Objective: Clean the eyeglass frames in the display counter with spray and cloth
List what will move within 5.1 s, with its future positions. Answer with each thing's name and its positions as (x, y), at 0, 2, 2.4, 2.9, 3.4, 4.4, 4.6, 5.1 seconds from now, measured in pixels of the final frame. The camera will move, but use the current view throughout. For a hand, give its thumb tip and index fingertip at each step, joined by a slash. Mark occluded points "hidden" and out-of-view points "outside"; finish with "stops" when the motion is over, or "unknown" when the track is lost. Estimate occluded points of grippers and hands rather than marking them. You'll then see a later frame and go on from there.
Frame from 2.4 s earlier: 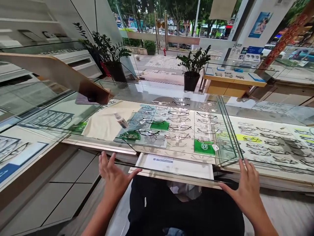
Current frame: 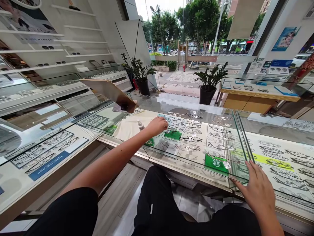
black-rimmed eyeglasses: (168, 128) (173, 117) stops
left hand: (166, 128)/(166, 130) (176, 108)/(176, 107) (176, 107)/(175, 106) unknown

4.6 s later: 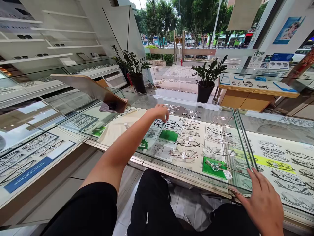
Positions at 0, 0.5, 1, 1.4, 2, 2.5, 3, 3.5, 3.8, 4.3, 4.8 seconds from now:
thin brown eyeglasses: (184, 155) (184, 155) (184, 155) (184, 155) (184, 155) (186, 153) (187, 145) (187, 142) (188, 138) (188, 133) (188, 129)
dark-rimmed eyeglasses: (187, 144) (187, 144) (187, 144) (187, 144) (187, 144) (187, 144) (190, 140) (190, 136) (191, 134) (191, 130) (191, 125)
left hand: (165, 124)/(167, 120) (163, 116)/(165, 115) (165, 127)/(166, 124) (163, 122)/(164, 120) (173, 123)/(174, 120) (186, 153)/(184, 152) (187, 146)/(187, 144) (186, 143)/(186, 142) (186, 139)/(186, 138) (187, 134)/(187, 134) (188, 130)/(189, 129)

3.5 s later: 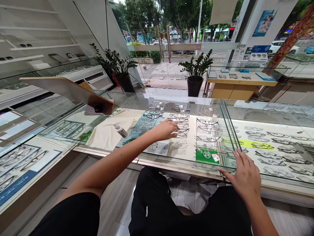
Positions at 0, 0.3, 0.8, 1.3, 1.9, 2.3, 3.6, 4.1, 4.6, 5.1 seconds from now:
thin metal eyeglasses with tag: (208, 154) (208, 154) (208, 154) (208, 154) (208, 154) (208, 154) (208, 140) (207, 132) (206, 127) (205, 121)
thin brown eyeglasses: (178, 134) (178, 131) (179, 127) (178, 123) (178, 123) (178, 124) hidden hidden hidden hidden
dark-rimmed eyeglasses: (181, 129) (181, 126) (181, 123) (180, 119) (180, 120) (180, 120) hidden hidden hidden hidden
left hand: (177, 135)/(177, 135) (177, 132)/(177, 131) (177, 128)/(178, 127) (178, 123)/(179, 123) (177, 124)/(178, 121) (178, 126)/(178, 121) (186, 112)/(185, 116) stops
right hand: (222, 165)/(234, 151) (221, 165)/(234, 150) (222, 164)/(233, 150) (223, 164)/(233, 150) (222, 164)/(233, 150) (221, 165)/(233, 150) (211, 141)/(211, 142) (211, 134)/(210, 135) (208, 127)/(208, 128) (207, 121)/(206, 123)

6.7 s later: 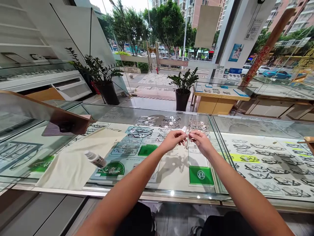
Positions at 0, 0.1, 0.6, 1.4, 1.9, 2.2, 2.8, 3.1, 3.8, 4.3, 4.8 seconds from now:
thin metal eyeglasses with tag: (188, 138) (188, 137) (194, 139) (192, 138) (190, 140) (190, 141) (189, 139) (189, 141) (193, 129) (199, 130) (197, 130)
left hand: (189, 135)/(186, 139) (188, 135)/(186, 139) (177, 127)/(177, 128) (181, 129)/(177, 128) (187, 133)/(183, 138) (186, 133)/(183, 137) (184, 133)/(183, 139) (185, 134)/(182, 138) (177, 129)/(174, 131) (141, 146)/(138, 142) (106, 156)/(102, 155)
right hand: (190, 134)/(190, 136) (190, 134)/(191, 135) (194, 134)/(195, 136) (195, 132)/(197, 134) (192, 136)/(193, 138) (193, 135)/(194, 137) (193, 136)/(192, 139) (193, 138)/(193, 139) (199, 131)/(201, 131) (200, 135)/(203, 134) (197, 137)/(201, 135)

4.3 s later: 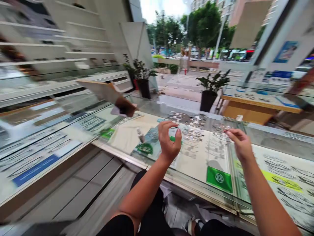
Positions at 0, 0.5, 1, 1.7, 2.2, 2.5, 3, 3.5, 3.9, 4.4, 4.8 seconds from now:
small white spray bottle: (141, 136) (141, 134) (189, 115) (198, 124) (204, 130) (206, 133) (170, 101) (157, 109) stops
beige cleaning cloth: (129, 133) (129, 133) (129, 133) (129, 133) (129, 133) (129, 133) (129, 133) (129, 133) (135, 134) (129, 137) (124, 138)
thin metal eyeglasses with tag: (226, 128) (223, 129) (218, 127) (205, 135) (214, 131) (215, 130) (218, 125) (217, 125) (218, 126) (217, 130) (218, 131)
left hand: (177, 130)/(175, 126) (147, 134)/(144, 133) (185, 100)/(190, 120) (203, 121)/(196, 134) (210, 128)/(198, 138) (213, 132)/(200, 141) (172, 103)/(171, 107) (161, 113)/(159, 112) (144, 119)/(145, 118) (134, 130)/(135, 128) (133, 130)/(133, 129)
right hand: (226, 133)/(229, 133) (223, 134)/(227, 134) (217, 127)/(219, 128) (207, 131)/(208, 134) (215, 127)/(216, 129) (216, 127)/(217, 128) (220, 126)/(221, 128) (219, 127)/(220, 128) (219, 128)/(221, 129) stops

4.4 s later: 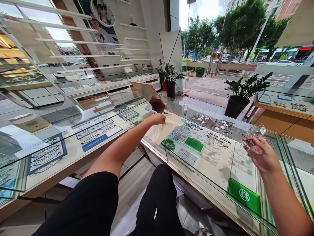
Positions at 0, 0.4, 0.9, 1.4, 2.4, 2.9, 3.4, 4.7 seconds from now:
beige cleaning cloth: (160, 129) (156, 130) (164, 117) (166, 131) (225, 139) (222, 145) hidden (209, 157)
thin metal eyeglasses with tag: (252, 138) (253, 140) (254, 139) (258, 141) (262, 144) (264, 139) (262, 141) (263, 141)
left hand: (164, 124)/(164, 123) (163, 124)/(163, 123) (164, 106)/(162, 106) (174, 121)/(175, 118) (219, 127)/(225, 115) (218, 138)/(221, 130) unknown
right hand: (253, 138)/(256, 140) (254, 139)/(255, 140) (254, 139)/(255, 140) (256, 139)/(256, 140) (262, 139)/(261, 141) (264, 137)/(263, 140) (262, 138)/(262, 139) (262, 138)/(262, 140)

